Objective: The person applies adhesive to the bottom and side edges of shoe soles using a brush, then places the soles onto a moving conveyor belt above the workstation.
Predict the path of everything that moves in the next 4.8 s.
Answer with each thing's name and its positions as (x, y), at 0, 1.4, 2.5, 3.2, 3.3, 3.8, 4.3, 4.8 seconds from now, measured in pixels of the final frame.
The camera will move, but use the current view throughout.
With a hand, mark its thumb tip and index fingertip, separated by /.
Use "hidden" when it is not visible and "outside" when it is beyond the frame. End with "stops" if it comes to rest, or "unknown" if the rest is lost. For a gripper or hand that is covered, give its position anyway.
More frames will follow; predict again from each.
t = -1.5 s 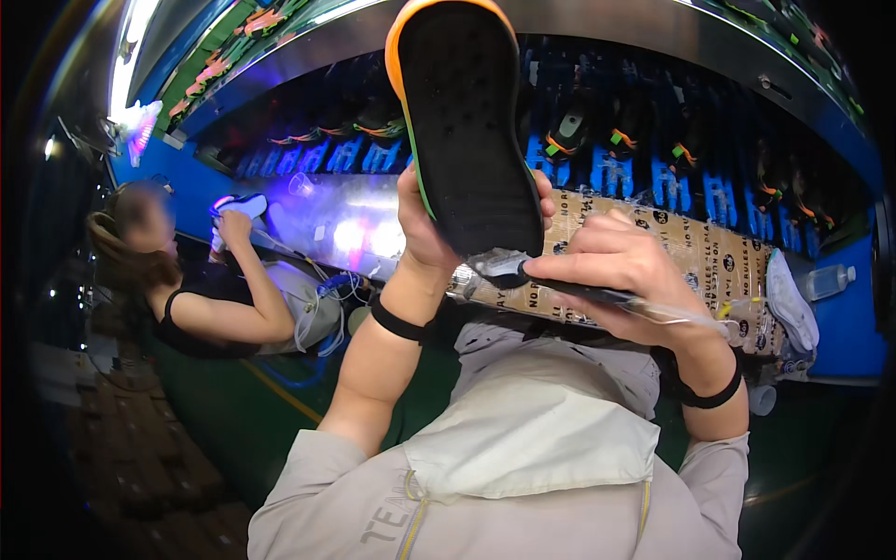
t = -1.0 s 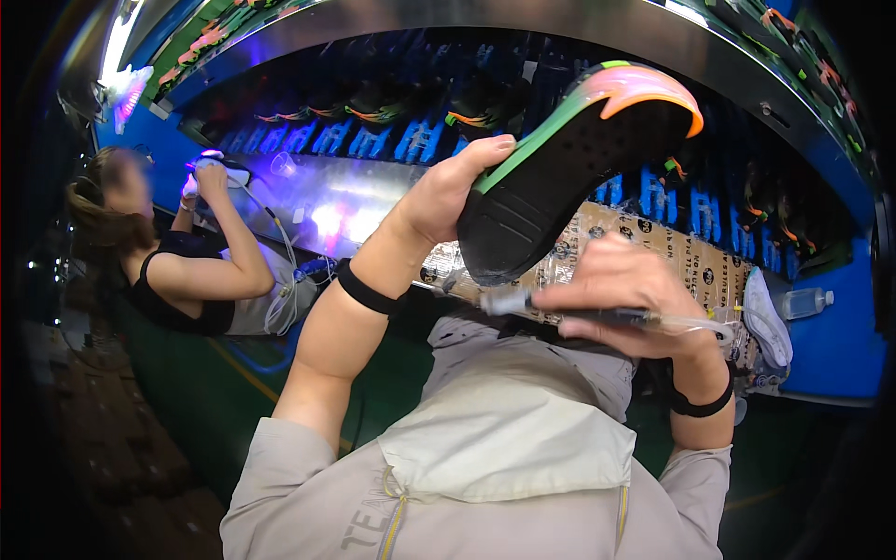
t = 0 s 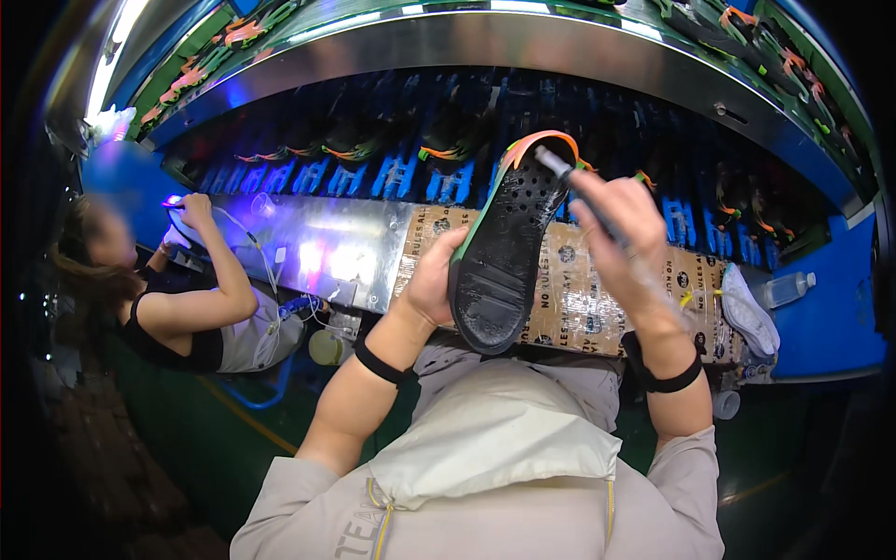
black glue brush with feed tube: (591, 200) (591, 269) (580, 276) (577, 275) (581, 274) (581, 252) (513, 243) (500, 237)
black sole with orange-green trim: (510, 245) outside outside outside outside outside hidden hidden
black sole with orange-green trim: hidden (265, 15) (265, 15) (241, 52) (238, 51) (397, 212) (479, 283) (480, 285)
left hand: (468, 225)/(529, 234) (254, 53)/(340, 8) (279, 33)/(271, 7) (251, 55)/(236, 64) (247, 53)/(234, 53) (391, 205)/(414, 183) (424, 251)/(486, 241) (430, 253)/(488, 243)
right hand: (573, 212)/(577, 179) (586, 271)/(585, 254) (576, 281)/(577, 264) (573, 277)/(574, 261) (575, 276)/(577, 261) (572, 255)/(570, 242) (495, 246)/(492, 232) (481, 238)/(479, 225)

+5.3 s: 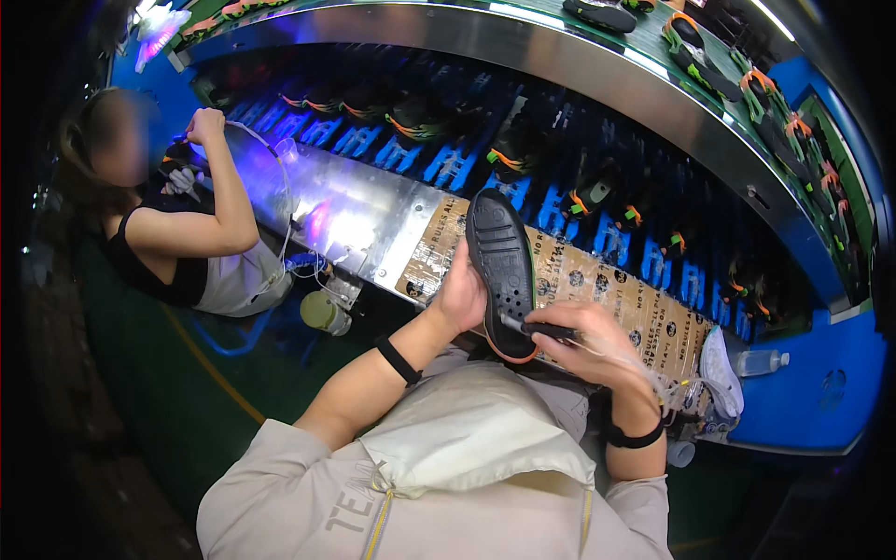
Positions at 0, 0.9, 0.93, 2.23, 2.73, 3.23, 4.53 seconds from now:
black glue brush with feed tube: (546, 330) (521, 298) (514, 312) (547, 280) (549, 307) (578, 285) (510, 322)
black sole with orange-green trim: (503, 274) (485, 260) (481, 257) (544, 193) (562, 241) (495, 187) (489, 252)
left hand: (461, 235)/(515, 235) (442, 212)/(505, 213) (440, 210)/(504, 212) (515, 114)/(573, 149) (630, 201)/(582, 225) (460, 133)/(509, 158) (456, 255)/(500, 257)
right hand: (537, 326)/(531, 310) (512, 308)/(508, 286) (508, 315)/(501, 294) (529, 307)/(519, 280) (534, 317)/(515, 290) (566, 295)/(560, 272) (492, 322)/(492, 306)

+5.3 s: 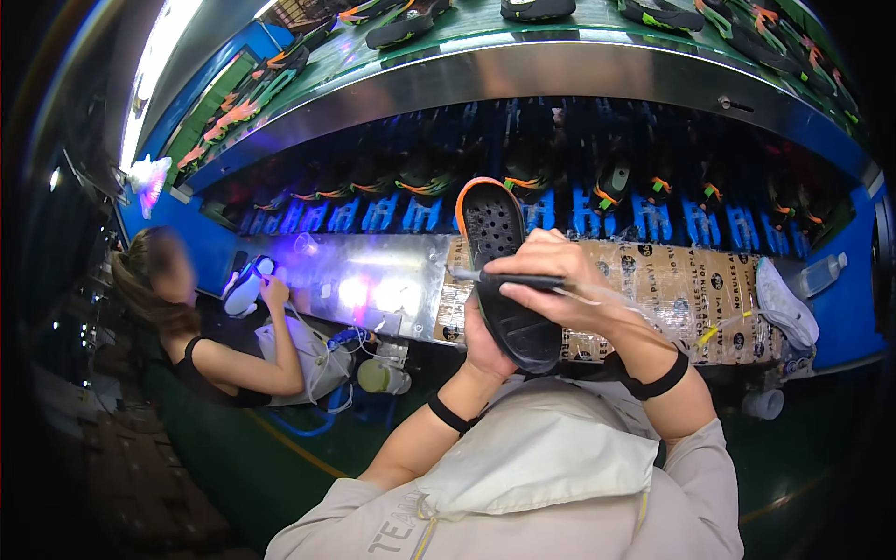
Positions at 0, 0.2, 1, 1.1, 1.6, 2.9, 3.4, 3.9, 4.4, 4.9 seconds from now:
black glue brush with feed tube: (515, 280) (517, 277) (523, 299) (529, 345) (541, 332) (606, 276) (578, 318) (616, 270) (598, 287) (630, 285)
black sole with orange-green trim: (504, 274) (505, 273) (470, 245) (465, 239) (455, 204) (551, 231) (540, 248) (490, 227) (493, 239) (370, 98)
left hand: (473, 288)/(521, 262) (469, 285)/(518, 260) (431, 264)/(490, 237) (428, 260)/(492, 232) (404, 234)/(494, 203) (505, 218)/(547, 223) (496, 244)/(549, 243) (502, 276)/(497, 227) (504, 284)/(485, 237) (300, 126)/(389, 87)
right hand: (510, 284)/(501, 264) (506, 292)/(497, 270) (521, 329)/(504, 308) (527, 358)/(507, 341) (533, 360)/(516, 337) (601, 292)/(592, 266) (571, 328)/(556, 305) (608, 274)/(601, 264) (592, 288)/(588, 279) (625, 285)/(623, 271)

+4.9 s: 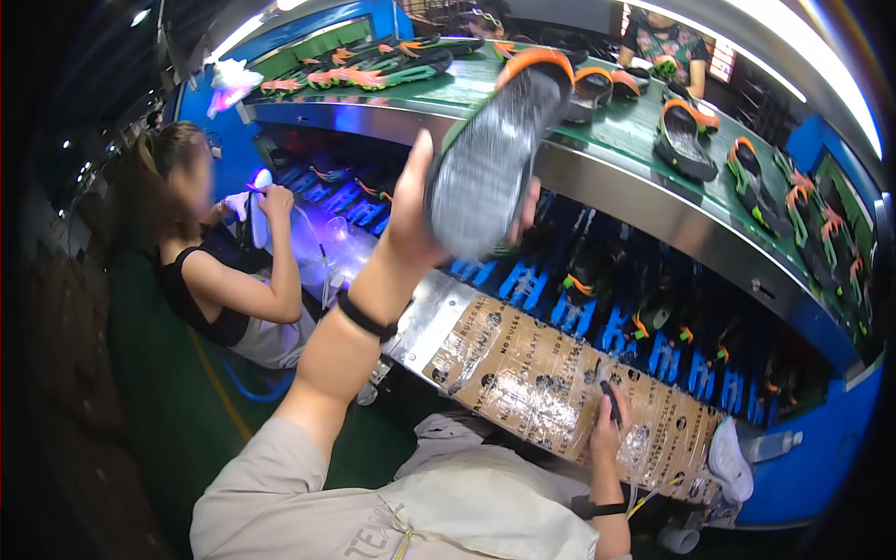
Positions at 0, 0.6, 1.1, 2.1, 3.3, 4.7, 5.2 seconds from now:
black glue brush with feed tube: (610, 400) (596, 399) (593, 398) (592, 389) (554, 346) (514, 377) (505, 378)
black sole with orange-green trim: (497, 151) (453, 77) (488, 71) (488, 71) (488, 71) hidden hidden
black sole with orange-green trim: (409, 66) (409, 66) (409, 66) (373, 96) (516, 379) (495, 352) (467, 291)
left hand: (420, 137)/(516, 151) (447, 95)/(416, 70) (431, 68)/(419, 43) (379, 114)/(382, 113) (484, 338)/(536, 348) (462, 308)/(516, 312) (427, 263)/(500, 278)
right hand: (606, 399)/(610, 386) (592, 401)/(598, 388) (589, 403)/(594, 390) (588, 390)/(591, 378) (539, 343)/(540, 331) (509, 382)/(508, 365) (487, 396)/(482, 373)

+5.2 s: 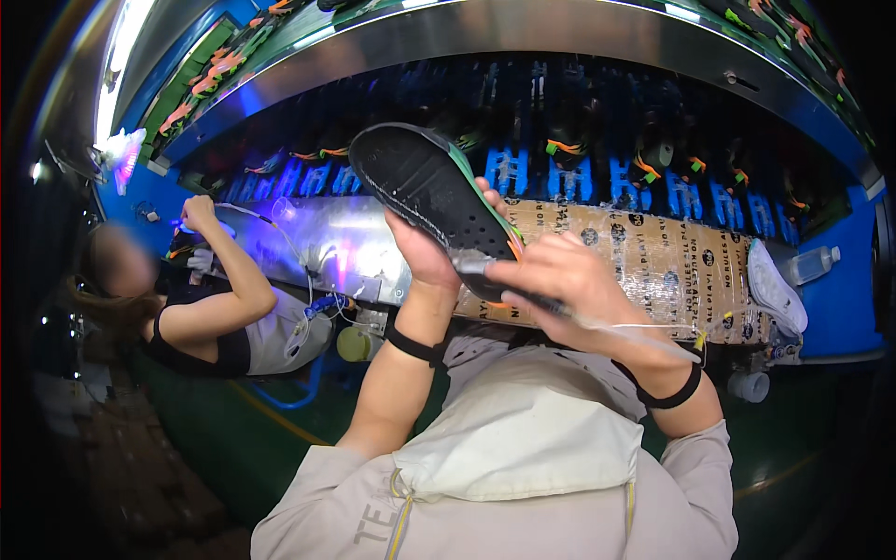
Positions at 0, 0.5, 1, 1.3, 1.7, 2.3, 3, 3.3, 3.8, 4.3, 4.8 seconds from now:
black glue brush with feed tube: (518, 284) (534, 274) (540, 294) (538, 295) (598, 241) (523, 207) (500, 203) (491, 215) (466, 288) (478, 304) (492, 302)
black sole with orange-green trim: (437, 203) (450, 171) (552, 191) (530, 188) (435, 257) (488, 255) (487, 249) (469, 245) (454, 232) (428, 215) (399, 196)
left hand: (380, 195)/(465, 173) (367, 151)/(479, 125) (547, 128)/(556, 183) (521, 122)/(537, 174) (381, 248)/(446, 247) (459, 270)/(506, 253) (448, 256)/(499, 233) (437, 257)/(484, 228) (420, 253)/(476, 222) (395, 247)/(447, 216) (355, 233)/(451, 196)
right hand: (507, 313)/(489, 290) (524, 301)/(502, 275) (528, 300)/(500, 275) (531, 309)/(508, 284) (583, 243)/(578, 230) (503, 210)/(504, 201) (485, 215)/(484, 192) (468, 237)/(459, 210) (463, 281)/(446, 262) (471, 309)/(448, 292) (483, 333)/(458, 312)

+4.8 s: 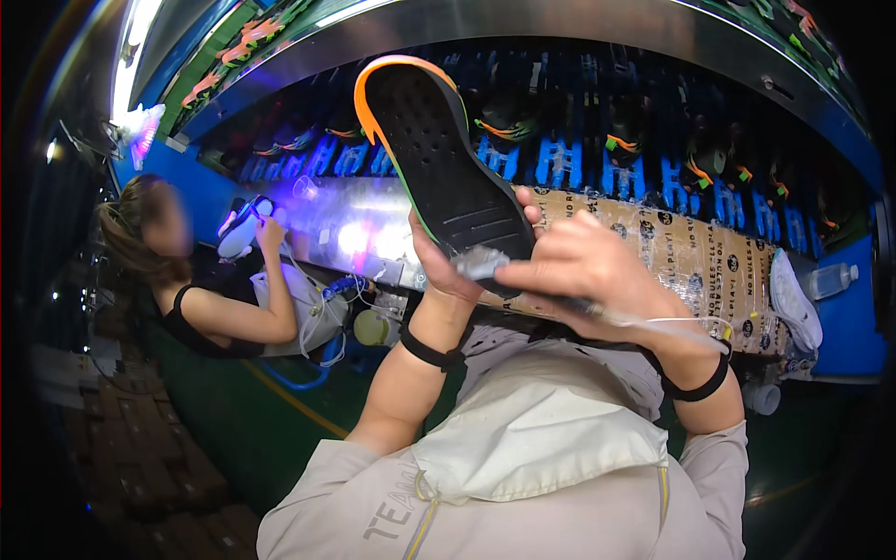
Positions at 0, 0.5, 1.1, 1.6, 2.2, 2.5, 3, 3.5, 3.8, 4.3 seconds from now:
black glue brush with feed tube: (539, 287) (568, 292) (584, 284) (580, 305) (622, 256) (645, 209) (658, 220) (621, 249) (616, 256) (613, 258)
black sole with orange-green trim: (445, 171) (470, 140) (567, 170) (567, 178) (544, 207) (532, 213) (453, 131) outside outside outside
left hand: (394, 207)/(499, 175) (397, 172)/(517, 156) (491, 146)/(545, 158) (498, 155)/(544, 168) (498, 174)/(534, 192) (483, 192)/(532, 204) (367, 122)/(465, 110) (301, 6)/(284, 3) outside (285, 32)/(277, 30)
right hand: (526, 320)/(504, 294) (550, 328)/(527, 305) (570, 308)/(546, 284) (562, 319)/(537, 295) (612, 294)/(586, 271) (625, 224)/(623, 193) (642, 232)/(643, 202) (613, 253)/(614, 233) (608, 258)/(608, 240) (604, 260)/(605, 242)

